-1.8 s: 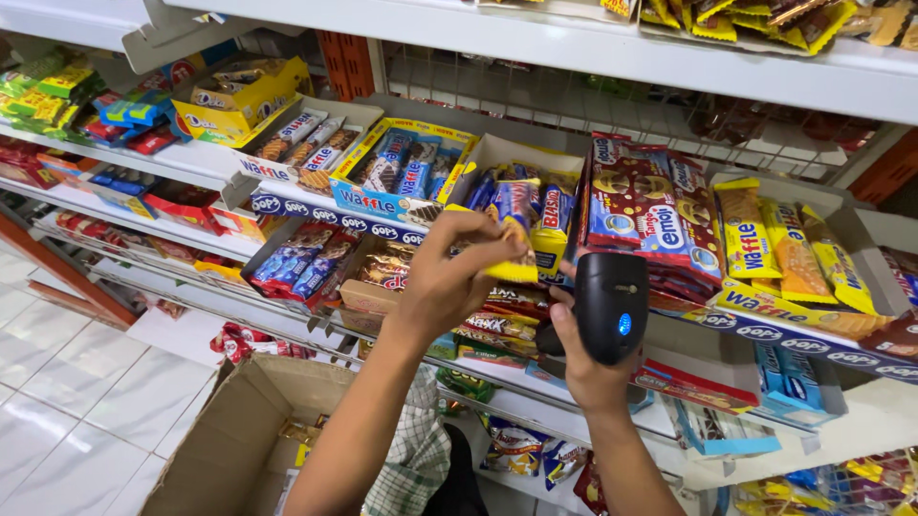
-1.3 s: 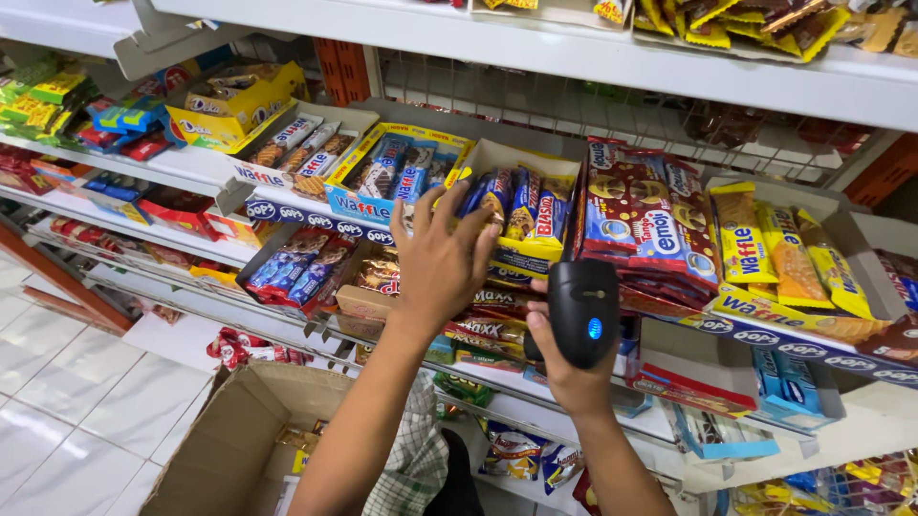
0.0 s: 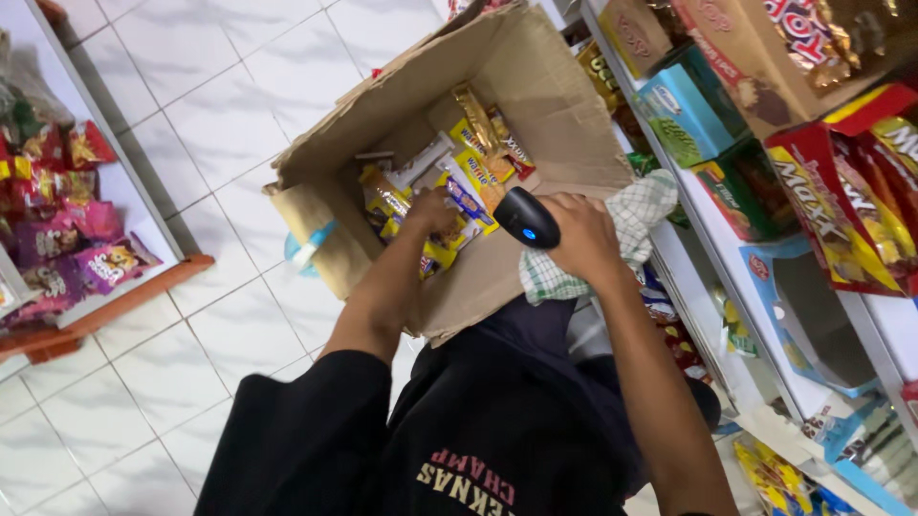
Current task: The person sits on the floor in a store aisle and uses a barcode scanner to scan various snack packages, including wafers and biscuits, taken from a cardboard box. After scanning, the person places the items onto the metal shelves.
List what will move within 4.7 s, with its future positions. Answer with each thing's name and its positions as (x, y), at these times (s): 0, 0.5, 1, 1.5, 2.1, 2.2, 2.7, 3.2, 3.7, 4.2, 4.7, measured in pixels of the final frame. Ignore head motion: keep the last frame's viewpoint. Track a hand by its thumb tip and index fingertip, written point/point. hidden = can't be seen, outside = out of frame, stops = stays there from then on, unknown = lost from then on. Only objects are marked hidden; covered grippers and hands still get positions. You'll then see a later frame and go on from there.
black barcode scanner: (526, 219) (527, 215) (529, 216) (545, 214) (626, 194) (642, 195) (674, 227) (675, 266) (745, 329) (691, 314) (709, 340)
checkered cloth: (617, 229) (617, 229) (617, 229) (617, 229) (617, 229) (617, 229) (617, 229) (617, 229) (657, 259) (631, 289) (639, 314)
large cardboard box: (452, 175) (445, 170) (451, 169) (453, 170) (464, 160) stops
blue and yellow Blastoz bar: hidden hidden hidden hidden (519, 179) (530, 198) (540, 227) (545, 254) (602, 316) (607, 343) (600, 315)
blue and yellow Blastoz bar: hidden hidden hidden hidden hidden (525, 158) (549, 175) (566, 211) (628, 262) (650, 306) (628, 268)
left hand: (457, 212)/(451, 191) (460, 218)/(467, 206) (484, 213)/(491, 202) (485, 222)/(483, 214) (528, 187)/(515, 176) (544, 169)/(530, 159) (575, 195)/(566, 196) (586, 233)/(574, 232) (644, 297)/(642, 292) (659, 345)/(654, 336) (647, 294)/(653, 293)
right hand: (536, 236)/(533, 206) (533, 231)/(529, 197) (536, 231)/(530, 196) (549, 230)/(553, 195) (592, 198)/(592, 192) (607, 199)/(616, 179) (629, 233)/(647, 220) (629, 263)/(651, 255) (688, 316)/(711, 308) (669, 314)/(669, 297) (656, 341)/(680, 332)

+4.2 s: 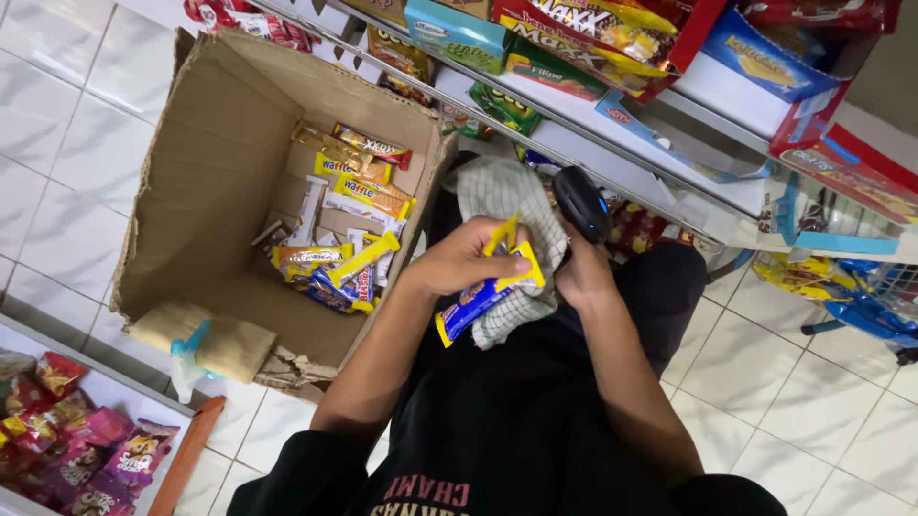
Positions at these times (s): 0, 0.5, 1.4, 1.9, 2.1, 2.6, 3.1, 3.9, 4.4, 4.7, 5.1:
black barcode scanner: (582, 204) (613, 215) (672, 236) (666, 247) (659, 244) (654, 241) (641, 237) (666, 247) (660, 248) (661, 241) (604, 250)
checkered cloth: (509, 222) (538, 236) (604, 237) (599, 243) (606, 233) (607, 248) (598, 224) (650, 227) (626, 228) (632, 227) (590, 205)
blue and yellow Blastoz bar: (485, 295) (482, 268) (493, 254) (504, 269) (503, 267) (502, 271) (502, 269) (512, 285) (511, 289) (511, 289) (521, 294)
blue and yellow Blastoz bar: (501, 238) (477, 213) (497, 198) (518, 208) (513, 202) (511, 215) (513, 215) (526, 233) (533, 240) (529, 235) (539, 239)
left hand: (526, 267)/(526, 260) (507, 224)/(517, 216) (527, 201)/(542, 193) (549, 226)/(565, 215) (543, 226)/(555, 212) (540, 229)/(551, 216) (539, 231)/(552, 221) (553, 252)/(565, 233) (555, 246)/(566, 237) (551, 252)/(552, 222) (565, 257)/(566, 212)
right hand: (561, 219)/(557, 201) (570, 248)/(585, 226) (620, 270)/(636, 241) (636, 278)/(624, 245) (625, 275)/(626, 234) (615, 264)/(629, 230) (605, 253)/(619, 238) (623, 271)/(637, 228) (631, 268)/(614, 235) (618, 259)/(636, 222) (571, 263)/(597, 238)

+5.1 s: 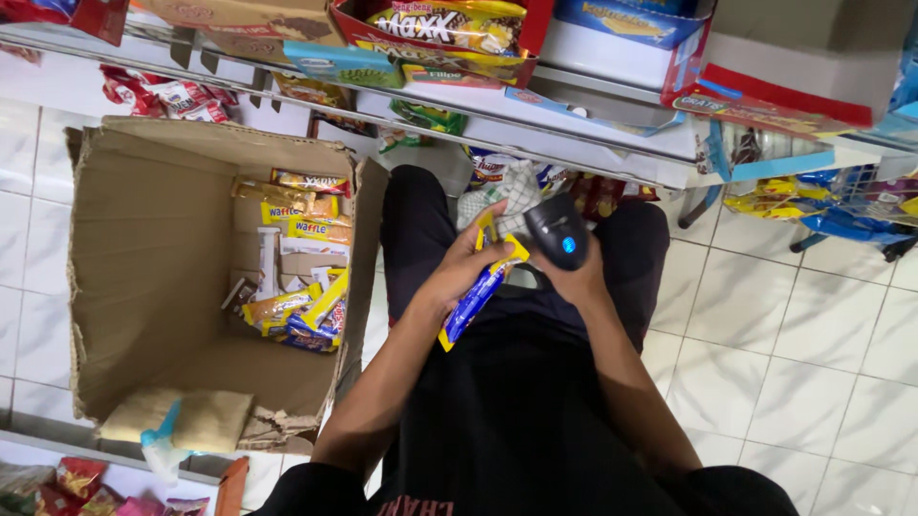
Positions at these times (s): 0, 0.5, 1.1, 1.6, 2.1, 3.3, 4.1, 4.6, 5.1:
black barcode scanner: (556, 232) (614, 211) (568, 206) (563, 215) (542, 232) (540, 232) (584, 216) (550, 222) (558, 191)
checkered cloth: (509, 198) (534, 213) (519, 213) (512, 223) (497, 239) (498, 221) (534, 219) (504, 233) (499, 215)
blue and yellow Blastoz bar: (480, 294) (468, 241) (488, 237) (478, 250) (467, 224) (464, 179) (495, 236) (471, 210) (410, 248)
blue and yellow Blastoz bar: (486, 236) (422, 203) (445, 221) (455, 216) (435, 210) (462, 197) (460, 205) (447, 201) (372, 235)
left hand: (513, 249)/(509, 204) (453, 188)/(446, 185) (478, 212)/(470, 192) (485, 207)/(486, 193) (459, 197)/(468, 190) (451, 186)/(484, 170) (494, 221)/(492, 208) (474, 208)/(474, 195) (405, 255)/(412, 215)
right hand: (528, 252)/(549, 222) (566, 239)/(589, 201) (525, 232)/(546, 197) (522, 242)/(541, 205) (509, 258)/(522, 224) (505, 250)/(524, 234) (540, 234)/(555, 200) (515, 253)/(530, 214) (534, 222)/(505, 198)

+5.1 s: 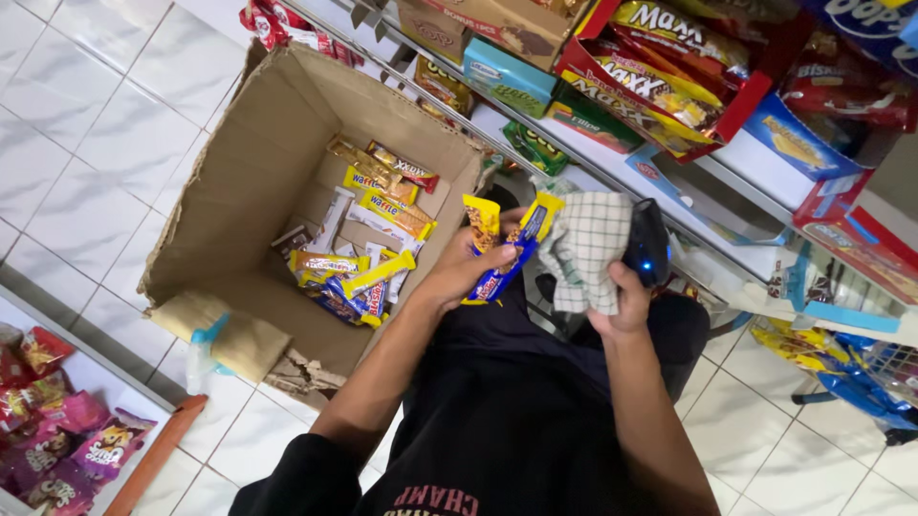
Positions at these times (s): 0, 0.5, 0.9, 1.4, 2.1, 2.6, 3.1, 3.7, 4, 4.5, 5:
black barcode scanner: (647, 247) (610, 238) (495, 214) (616, 264) (693, 265) (664, 267) (639, 301) (643, 301) (641, 275) (619, 276) (608, 281)
checkered cloth: (585, 249) (526, 204) (464, 170) (453, 180) stops
blue and yellow Blastoz bar: (514, 249) (447, 213) (409, 199) (542, 248) (587, 287) (566, 279) (555, 274) (558, 278) (577, 266) (580, 268) (569, 255)
blue and yellow Blastoz bar: (483, 226) (395, 208) (355, 191) (502, 224) (578, 256) (556, 253) (548, 251) (551, 256) (548, 250) (560, 267) (562, 266)
left hand: (511, 254)/(522, 221) (444, 229)/(446, 203) (399, 194)/(399, 184) (539, 240)/(547, 227) (604, 291)/(599, 273) (582, 280)/(577, 265) (571, 276)/(565, 262) (573, 281)/(571, 266) (573, 255)/(584, 242) (576, 256)/(603, 230) (552, 229)/(585, 227)
right hand: (617, 266)/(591, 238) (561, 235)/(589, 221) (474, 235)/(488, 215) (577, 280)/(588, 257) (628, 275)/(657, 253) (634, 293)/(644, 268) (621, 332)/(634, 296) (625, 328)/(636, 300) (609, 298)/(628, 270) (586, 287)/(608, 265) (574, 290)/(606, 265)

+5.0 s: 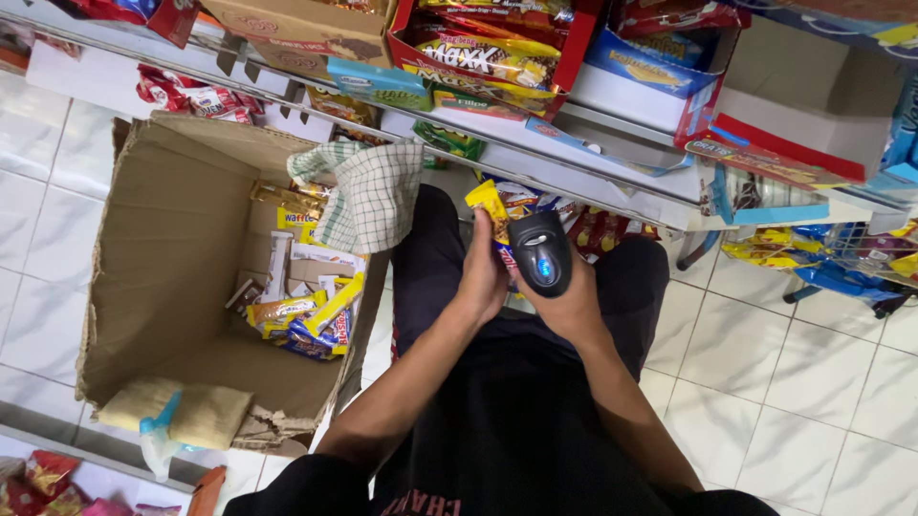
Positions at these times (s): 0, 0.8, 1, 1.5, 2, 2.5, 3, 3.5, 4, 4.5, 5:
black barcode scanner: (541, 252) (569, 247) (571, 246) (609, 223) (609, 220) (590, 222) (577, 271) (580, 244) (612, 230) (647, 234) (675, 234)
blue and yellow Blastoz bar: (501, 236) (528, 242) (519, 246) (511, 264) (520, 270) (504, 279) (488, 269) (505, 256) (557, 228) (590, 197) (599, 146)
blue and yellow Blastoz bar: (496, 248) (504, 244) (498, 231) (494, 237) (508, 244) (501, 250) (479, 241) (477, 236) (541, 285) (537, 250) (534, 220)
left hand: (478, 215)/(514, 202) (507, 227)/(529, 222) (522, 246)/(524, 231) (513, 264)/(520, 255) (535, 272)/(532, 256) (519, 290)/(522, 266) (504, 273)/(502, 254) (516, 260)/(513, 238) (548, 275)/(568, 265) (580, 273)/(585, 235) (601, 244)/(598, 199)
right hand: (510, 270)/(535, 237) (530, 262)/(552, 236) (540, 272)/(561, 233) (569, 256)/(583, 220) (562, 247)/(581, 215) (554, 257)/(570, 221) (566, 306)/(571, 266) (554, 279)/(559, 251) (570, 277)/(588, 224) (593, 256)/(617, 222) (609, 248)/(629, 218)

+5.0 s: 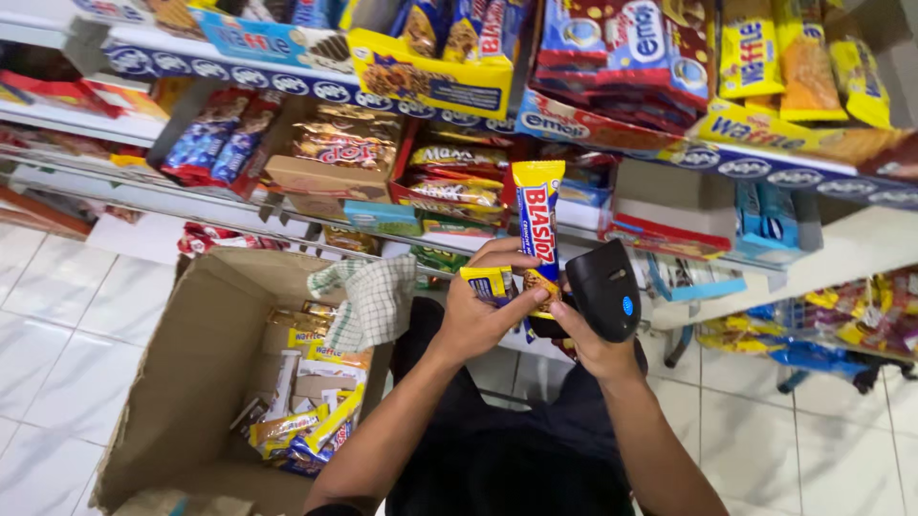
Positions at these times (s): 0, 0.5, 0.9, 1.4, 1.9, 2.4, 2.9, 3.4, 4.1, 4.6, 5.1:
black barcode scanner: (602, 291) (549, 201) (551, 156) (545, 160) (522, 161) (510, 152) (421, 235) (317, 390) (344, 401) (339, 391) (362, 269)
large cardboard box: (247, 384) (247, 384) (247, 384) (247, 384) (247, 384) (247, 384) (247, 384) (265, 421) (284, 405) (284, 400) (273, 387)
blue and yellow Blastoz bar: (539, 234) (458, 121) (454, 74) (467, 35) (467, 35) (467, 35) (467, 35) hidden hidden hidden hidden
blue and yellow Blastoz bar: (491, 285) (410, 216) (428, 198) (398, 134) (352, 66) (387, 12) (352, 48) hidden hidden hidden hidden
bunch of yellow and blue snack bars: hidden hidden hidden hidden hidden hidden hidden (302, 450) (330, 408) (331, 402) (265, 347)
left hand: (540, 297)/(532, 264) (467, 222)/(444, 158) (457, 199)/(442, 159) (429, 136)/(399, 108) (355, 124)/(330, 111) (398, 102)/(358, 53) (351, 252)/(346, 244) (289, 400)/(289, 402) (356, 412)/(346, 397) (360, 411)/(347, 405) (314, 335)/(312, 323)
right hand: (556, 307)/(567, 282) (492, 229)/(510, 189) (487, 172)/(507, 143) (484, 180)/(498, 142) (466, 191)/(479, 151) (460, 181)/(474, 133) (374, 247)/(375, 224) (336, 388)/(313, 379) (360, 385)/(341, 391) (356, 382)/(334, 383) (347, 304)/(353, 289)

